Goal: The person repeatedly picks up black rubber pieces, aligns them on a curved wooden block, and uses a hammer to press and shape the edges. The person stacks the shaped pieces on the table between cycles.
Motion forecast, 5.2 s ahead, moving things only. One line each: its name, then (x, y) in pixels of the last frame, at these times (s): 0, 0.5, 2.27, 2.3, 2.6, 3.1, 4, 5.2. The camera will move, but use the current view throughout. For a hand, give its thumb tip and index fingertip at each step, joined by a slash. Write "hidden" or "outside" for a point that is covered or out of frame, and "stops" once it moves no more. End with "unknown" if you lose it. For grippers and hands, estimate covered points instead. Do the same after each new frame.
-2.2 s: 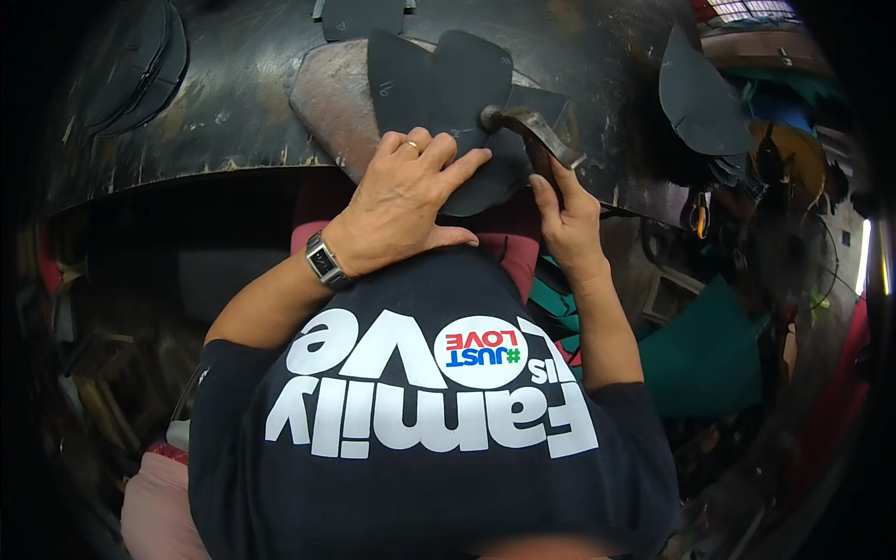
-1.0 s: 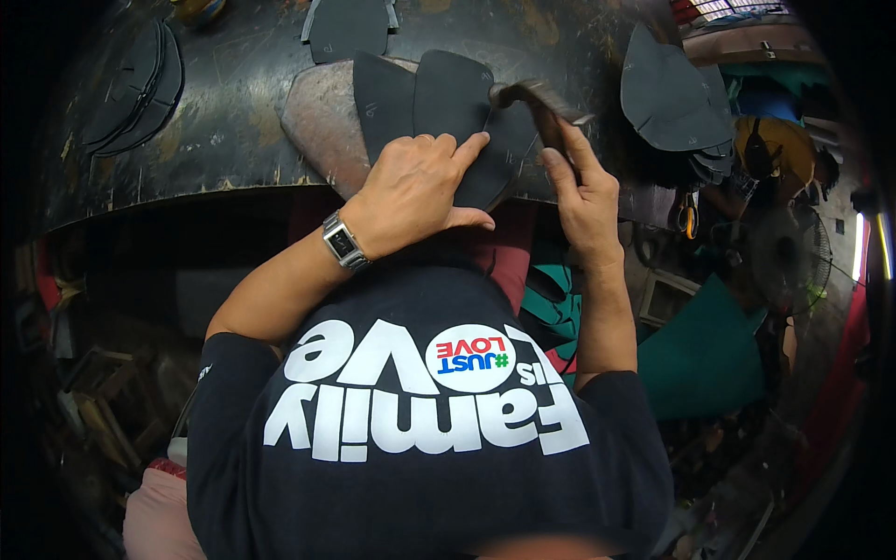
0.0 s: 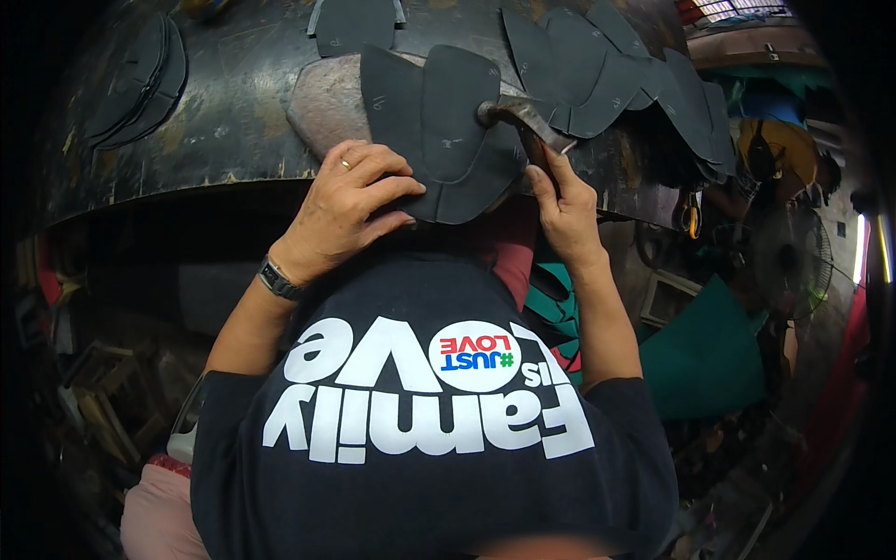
cobbler's hammer: (531, 133) (535, 163) (479, 159) (474, 151) (527, 150) (496, 186) (513, 95) hidden
assembled black shoe upper: (448, 136) (450, 135) (455, 127) (455, 126) (454, 126) (459, 124) (454, 128) (426, 101)
left hand: (400, 220)/(414, 189) (402, 221)/(414, 189) (422, 213)/(421, 197) (422, 213)/(420, 197) (423, 212)/(421, 198) (424, 217)/(418, 201) (414, 205)/(422, 152) (368, 85)/(377, 61)
right hand: (535, 168)/(545, 129) (523, 207)/(531, 166) (497, 199)/(496, 159) (495, 191)/(494, 151) (511, 202)/(516, 152) (509, 225)/(507, 180) (510, 117)/(521, 89) (604, 90)/(610, 91)

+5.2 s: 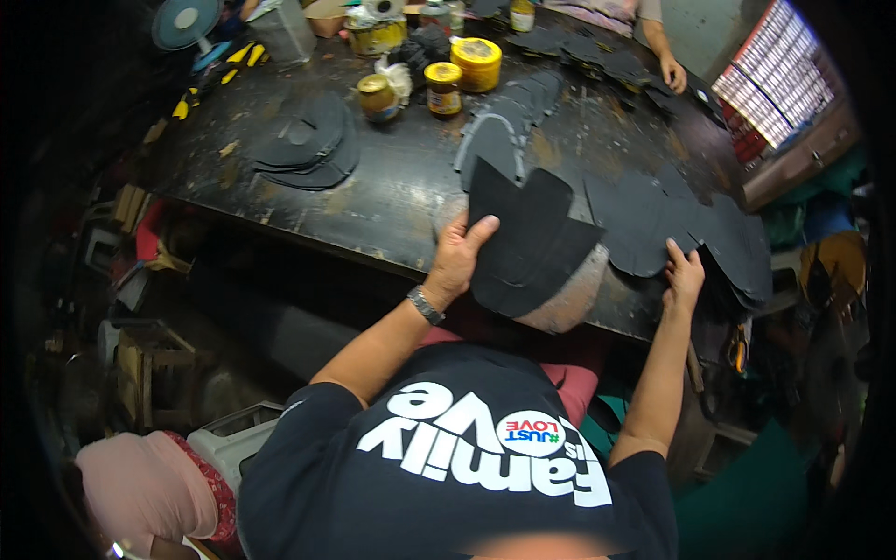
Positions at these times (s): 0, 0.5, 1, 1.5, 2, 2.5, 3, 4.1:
assembled black shoe upper: (529, 241) (518, 226) (485, 224) (495, 245) (471, 235) (507, 270) (511, 249) (543, 240)
bunch of black shoe uppers: (647, 221) (679, 182) (558, 240) (582, 238) (537, 247) (549, 267) (552, 262) (542, 254)
left hand: (492, 220)/(500, 203) (482, 209)/(487, 190) (478, 227)/(496, 220) (489, 237)/(503, 228) (461, 224)/(492, 217) (419, 296)/(510, 249) (502, 291)/(505, 268) (506, 281)/(495, 226)
right hand: (667, 240)/(672, 241) (709, 230)/(715, 225) (584, 280)/(603, 260) (689, 270)/(685, 258) (569, 307)/(582, 281) (543, 314)/(550, 296) (561, 300)/(583, 280) (543, 302)/(564, 267)

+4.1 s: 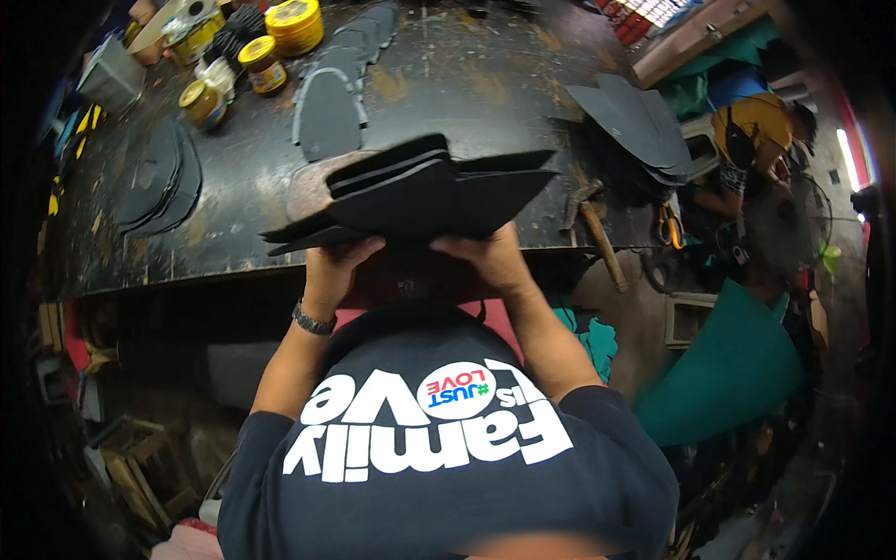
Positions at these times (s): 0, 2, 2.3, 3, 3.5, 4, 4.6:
bunch of black shoe uppers: (413, 196) (424, 166) (421, 165) (666, 95) (644, 116) stops
left hand: (381, 240)/(350, 187) (386, 215)/(391, 204) (387, 214)/(398, 209) (406, 229)/(415, 204) (405, 235)/(412, 214) (411, 235)/(417, 215) (379, 215)/(384, 197)
right hand: (429, 247)/(439, 202) (667, 136)/(686, 120) (661, 121)/(693, 110) (692, 109)/(696, 101) (679, 138)/(697, 128) (670, 122)/(683, 111) (420, 172)/(419, 147)

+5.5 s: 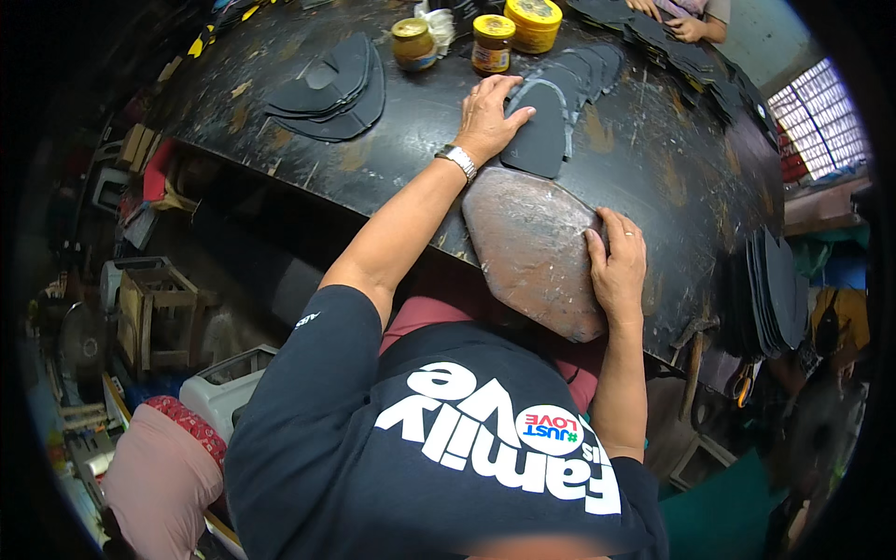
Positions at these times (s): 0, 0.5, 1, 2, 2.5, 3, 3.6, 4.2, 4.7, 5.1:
stack of U-shaped black pieces: (333, 94) (332, 93) (348, 119) (359, 140) stops
pile of black tongue-shaped pieces: (581, 73) (581, 73) (581, 73) (582, 74) (581, 86) (601, 111) (605, 109) (610, 113) (628, 154) (623, 163)
left hand: (531, 114)/(517, 83) (396, 105)/(348, 56) (397, 151)/(383, 95) (474, 198)/(470, 183) (468, 194)/(467, 184) (471, 195)/(469, 186) (469, 195)/(467, 187) (465, 199)/(466, 190) (474, 196)/(471, 188) (405, 152)/(380, 116)
right hand: (591, 233)/(601, 210) (593, 232)/(603, 210) (592, 233)/(603, 210) (535, 104)/(544, 55) (548, 95)/(566, 64) (585, 95)/(606, 70) (593, 84)/(604, 86) (599, 81)/(573, 58) (653, 145)/(660, 125) (661, 174)/(681, 150)

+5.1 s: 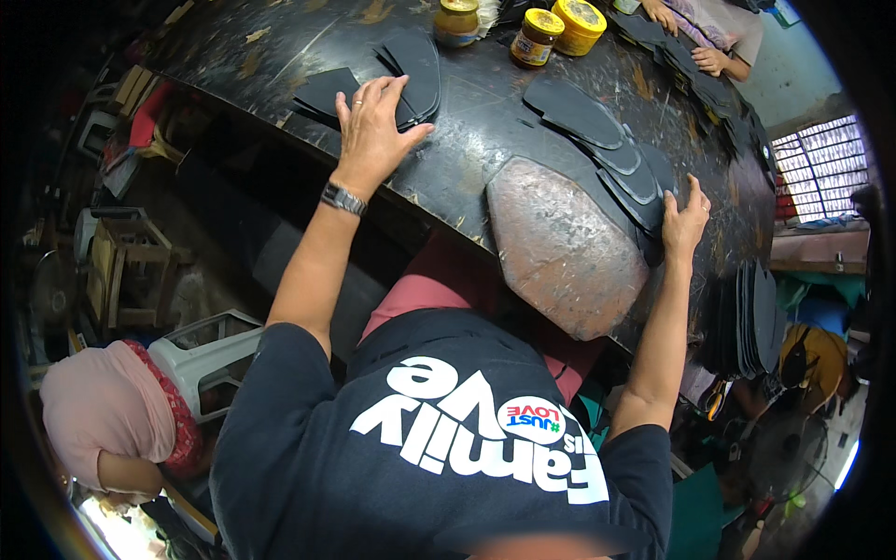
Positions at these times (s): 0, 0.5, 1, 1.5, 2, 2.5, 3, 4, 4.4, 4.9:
pile of black tongue-shaped pieces: (633, 175) (643, 181) (643, 181) (643, 181) (643, 181) (643, 181) (649, 180) (650, 195) (651, 177) (651, 177)
U-shaped black piece: (385, 81) (371, 52) (334, 60) stops
U-shaped black piece: hidden hidden (403, 82) (398, 63) (360, 47) stops
left hand: (428, 125)/(409, 84) (391, 90)/(371, 53) (413, 121)/(406, 78) (412, 100)/(405, 62) (389, 99)/(377, 68) (480, 186)/(483, 160) (528, 267)/(540, 242) (525, 225)/(532, 212) (515, 291)/(542, 235) (523, 309)/(555, 247)
right hand: (667, 192)/(690, 174) (587, 227)/(602, 201) (586, 225)/(600, 202) (586, 224)/(600, 202) (585, 223)/(599, 200) (605, 181)/(618, 162) (595, 139)/(612, 114) (648, 220)/(674, 198) (599, 138)/(622, 109) (596, 139)/(620, 114)

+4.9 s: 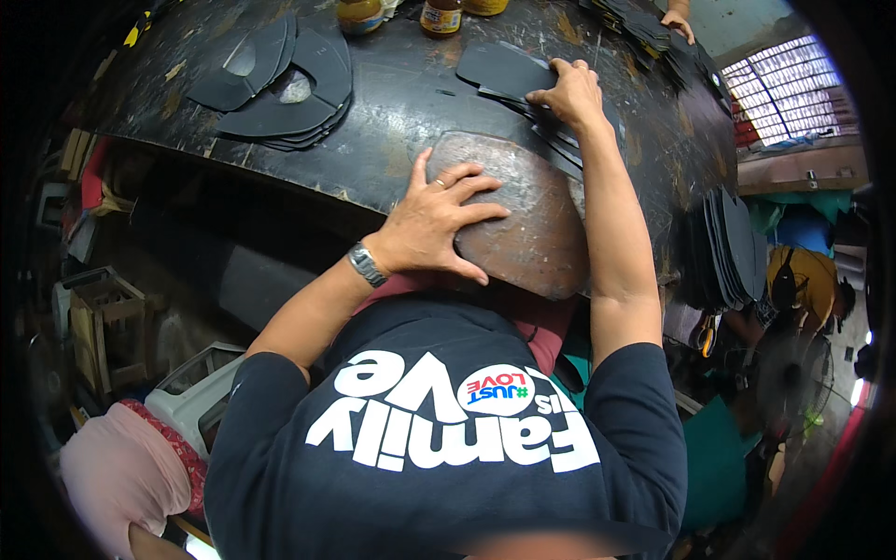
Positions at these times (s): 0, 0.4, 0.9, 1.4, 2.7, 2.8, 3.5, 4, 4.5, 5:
black tongue-shaped piece: (507, 70) (535, 105) (533, 117) (526, 100) (543, 191) stops
U-shaped black piece: (298, 112) (298, 112) (312, 85) (289, 92) (392, 126) (407, 125) (524, 271) (537, 263) stops
left hand: (482, 283)/(502, 212) (429, 200)/(430, 163) (332, 120)/(324, 91) (299, 108)/(297, 88) (380, 157)/(381, 114) (414, 188)/(425, 150) (502, 256)/(500, 235) (505, 245)/(500, 222) (511, 252)/(502, 226) (510, 252)/(503, 231)
right hand: (530, 94)/(551, 64) (576, 112)/(583, 104) (586, 128)/(593, 121) (535, 132)/(558, 100) (556, 222)/(581, 194) (555, 220)/(567, 197) (549, 279)/(551, 246) (551, 263)/(557, 247) stops

